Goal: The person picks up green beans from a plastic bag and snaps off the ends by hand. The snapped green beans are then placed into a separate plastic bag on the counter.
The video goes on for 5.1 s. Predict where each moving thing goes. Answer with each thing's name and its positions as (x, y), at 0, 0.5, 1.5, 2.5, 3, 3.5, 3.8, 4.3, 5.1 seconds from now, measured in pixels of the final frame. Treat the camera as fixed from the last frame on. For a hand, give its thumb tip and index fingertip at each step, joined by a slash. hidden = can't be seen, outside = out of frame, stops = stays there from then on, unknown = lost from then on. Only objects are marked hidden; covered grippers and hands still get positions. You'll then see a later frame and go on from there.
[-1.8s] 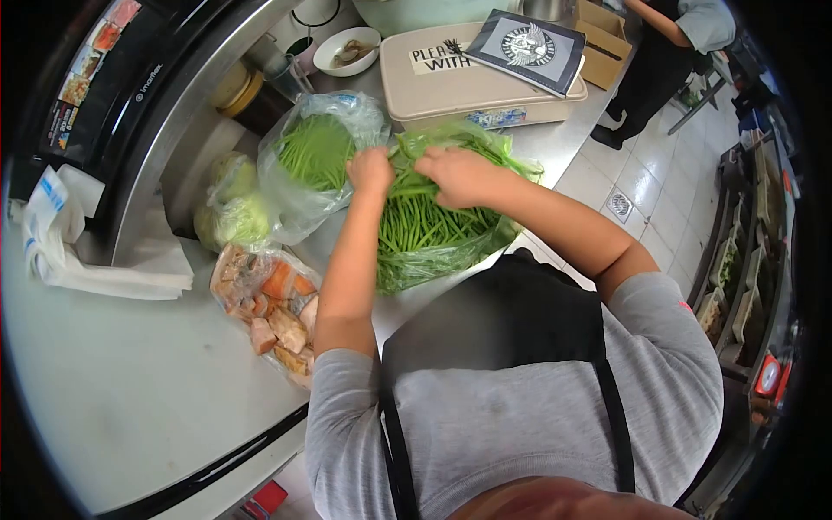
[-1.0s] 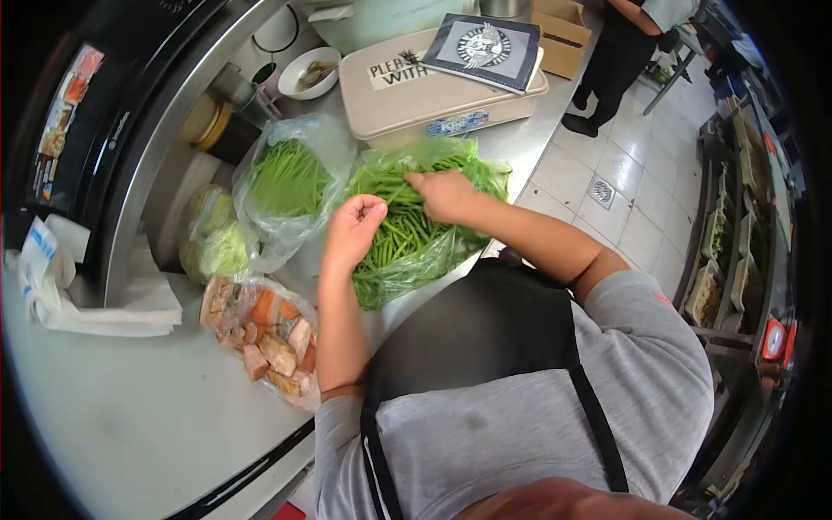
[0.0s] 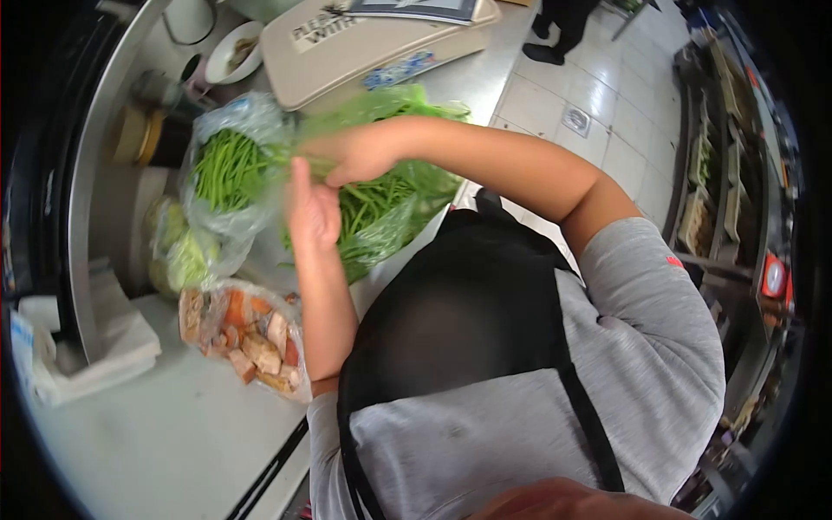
bunch of green beans: (302, 159) (318, 166) (326, 182) (294, 183) (291, 183) (292, 183) (291, 187) (296, 187) (299, 192)
left hand: (292, 159)/(308, 143) (292, 147)/(295, 139) (336, 203)/(333, 198) (307, 192)/(319, 191) (302, 179)/(321, 184) (307, 182)/(323, 186) (298, 188)/(316, 192) (308, 187)/(327, 193) (316, 201)/(327, 209)
right hand: (331, 179)/(295, 145) (348, 182)/(333, 137) (348, 158)/(325, 140) (317, 163)/(321, 152) (309, 152)/(314, 143) (309, 162)/(310, 151) (316, 133)/(317, 130) (298, 125)/(300, 132) (313, 153)/(313, 143)

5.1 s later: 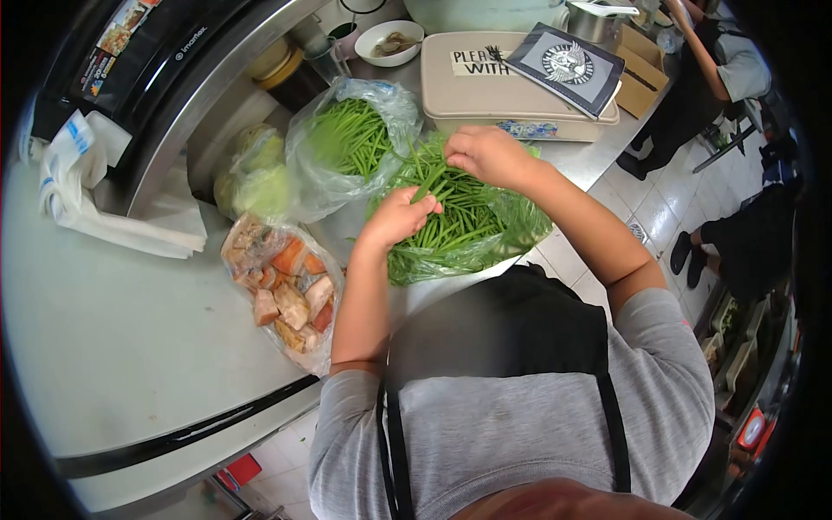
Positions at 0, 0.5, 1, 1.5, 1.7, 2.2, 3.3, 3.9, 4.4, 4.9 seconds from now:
bunch of green beans: (425, 185) (425, 180) (410, 170) (399, 156) (401, 157) (410, 165) (408, 166) (400, 163) (394, 177) (414, 180)
left hand: (434, 199)/(437, 210) (438, 194)/(438, 204) (415, 150)/(425, 157) (380, 138)/(390, 135) (381, 138)/(390, 137) (392, 132)/(398, 136) (379, 144)/(383, 150) (366, 146)/(375, 147) (400, 161)/(404, 164) (413, 152)/(425, 151)
right hand: (454, 161)/(458, 153) (447, 163)/(447, 158) (463, 114)/(461, 126) (444, 155)/(450, 155) (443, 165)/(446, 160) (440, 185)/(446, 182) (445, 156)/(452, 163) (430, 173)/(437, 170) (449, 213)/(460, 209) (445, 211)/(459, 204)

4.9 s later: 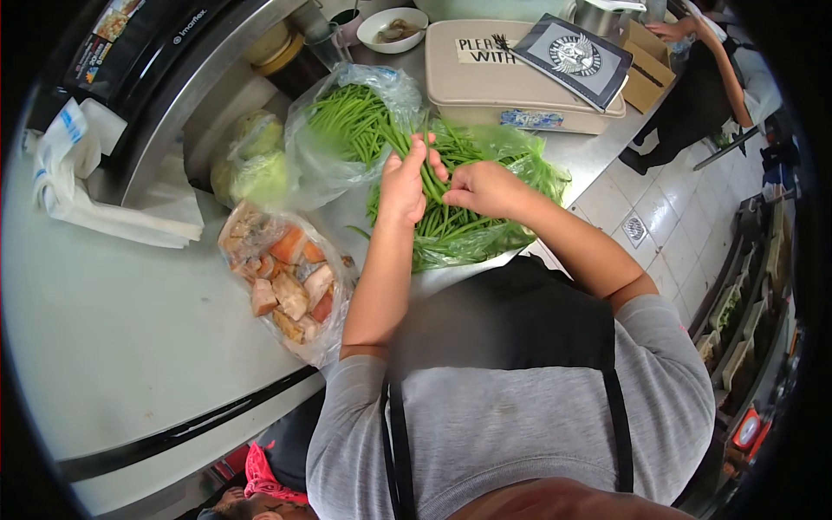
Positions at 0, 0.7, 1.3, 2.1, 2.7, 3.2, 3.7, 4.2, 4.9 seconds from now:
bunch of green beans: (419, 166) (417, 148) (392, 158) (430, 182) (407, 174) (401, 158) (415, 177) (422, 163) (409, 155)
left hand: (419, 137)/(431, 137) (428, 132)/(443, 136) (358, 118)/(375, 123) (443, 190)/(439, 186) (404, 144)/(415, 146) (423, 153)/(421, 156) (423, 156)/(425, 164) (424, 137)/(424, 132) (397, 124)/(399, 128)
right hand: (451, 199)/(464, 193) (465, 113)/(460, 124) (432, 175)/(437, 180) (451, 181)/(446, 174) (463, 128)/(459, 136) (451, 148)/(453, 140) (498, 145)/(502, 144) (471, 163)/(474, 157) (463, 163)/(470, 157)

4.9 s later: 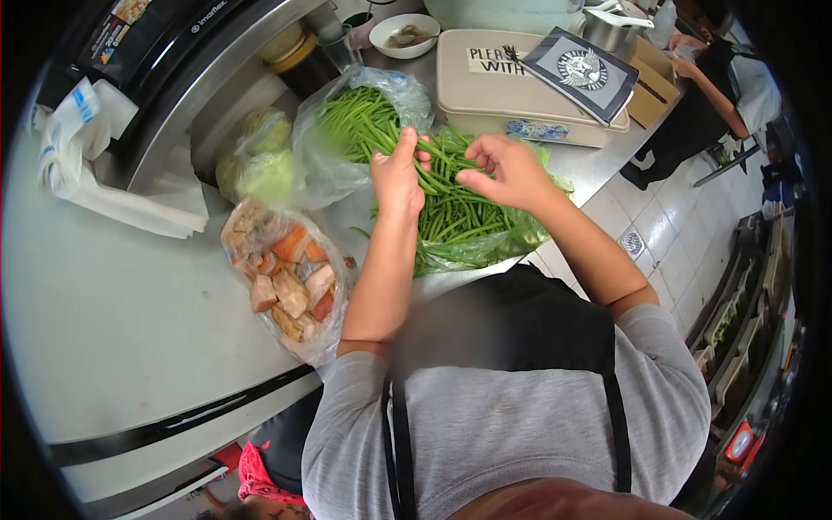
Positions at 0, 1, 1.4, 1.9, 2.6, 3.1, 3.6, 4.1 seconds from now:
bunch of green beans: (419, 159) (424, 167) (433, 163) (434, 160) (420, 161) (396, 173) (421, 152) (402, 155)
left hand: (409, 128)/(411, 131) (419, 143)/(440, 139) (449, 175)/(451, 171) (452, 170)/(452, 170) (431, 172)/(431, 169) (416, 165)/(416, 164) (435, 157)/(432, 149) (412, 143)/(412, 138)
right hand: (472, 169)/(478, 164) (474, 173)/(478, 183) (466, 150)/(473, 141) (459, 131)/(465, 134) (456, 121)/(458, 135) (438, 159)/(438, 154) (441, 136)/(442, 135) (440, 181)/(449, 182)

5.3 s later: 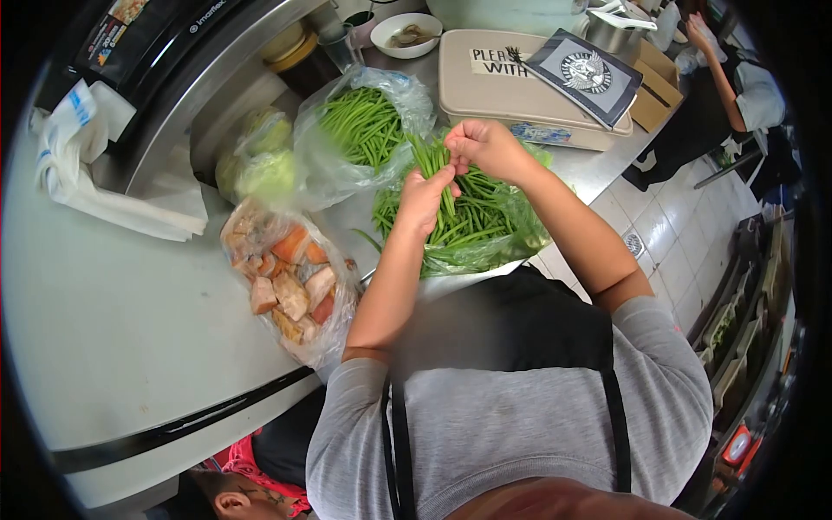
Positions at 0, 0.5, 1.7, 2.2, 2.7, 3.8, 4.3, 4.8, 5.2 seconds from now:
bunch of green beans: (434, 166) (408, 179) (434, 159) (429, 179) (409, 177) hidden hidden hidden hidden
clear plastic bag of green beans: (361, 130) (361, 130) (361, 130) (361, 130) (361, 130) (353, 113) (371, 116) (365, 123) (371, 116)
left hand: (450, 165)/(451, 161) (411, 152)/(414, 152) (454, 161)/(455, 158) (447, 180)/(447, 176) (411, 153)/(419, 154) (401, 79)/(380, 72) (371, 165)/(346, 147) (305, 99)/(284, 92) (370, 235)/(357, 243)
right hand: (449, 146)/(450, 151) (453, 183)/(459, 184) (452, 136)/(455, 135) (473, 175)/(478, 183) (482, 135)/(482, 148) (495, 206)/(493, 200) (521, 181)/(518, 169) (526, 169)/(514, 167) (567, 133)/(563, 129)

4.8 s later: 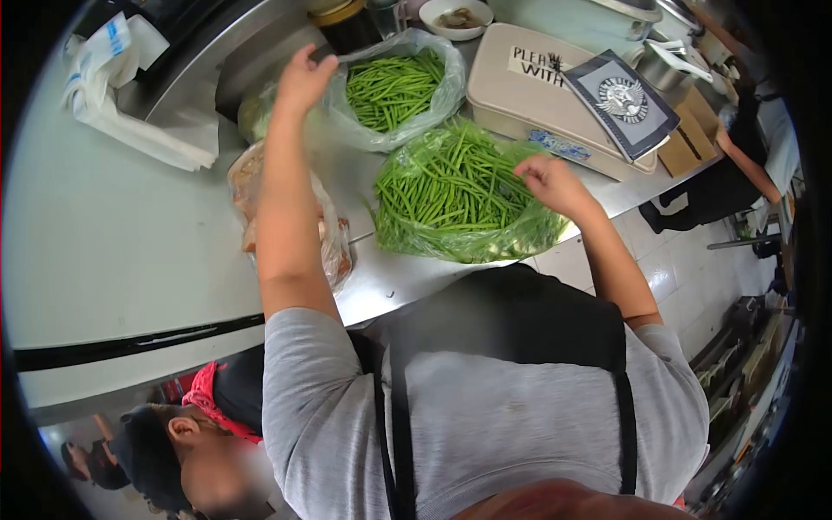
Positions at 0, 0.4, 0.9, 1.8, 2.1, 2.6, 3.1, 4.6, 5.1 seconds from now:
small handful of green beans: hidden hidden hidden (481, 146) (468, 160) (416, 132) (462, 147) (436, 120) (472, 151)
left hand: (332, 60)/(315, 49) (368, 201)/(355, 205) (436, 188)/(428, 185) (475, 146)/(482, 157) (458, 135)/(467, 143) (426, 130)/(433, 136) (469, 149)/(470, 155) (442, 117)/(445, 125) (483, 161)/(486, 159)
right hand: (531, 177)/(520, 171) (585, 153)/(582, 148) (510, 186)/(517, 182) (527, 140)/(521, 146) (498, 177)/(501, 179) (471, 179)/(483, 176) (479, 154)/(485, 148) (468, 195)/(468, 184) (482, 138)/(481, 142)

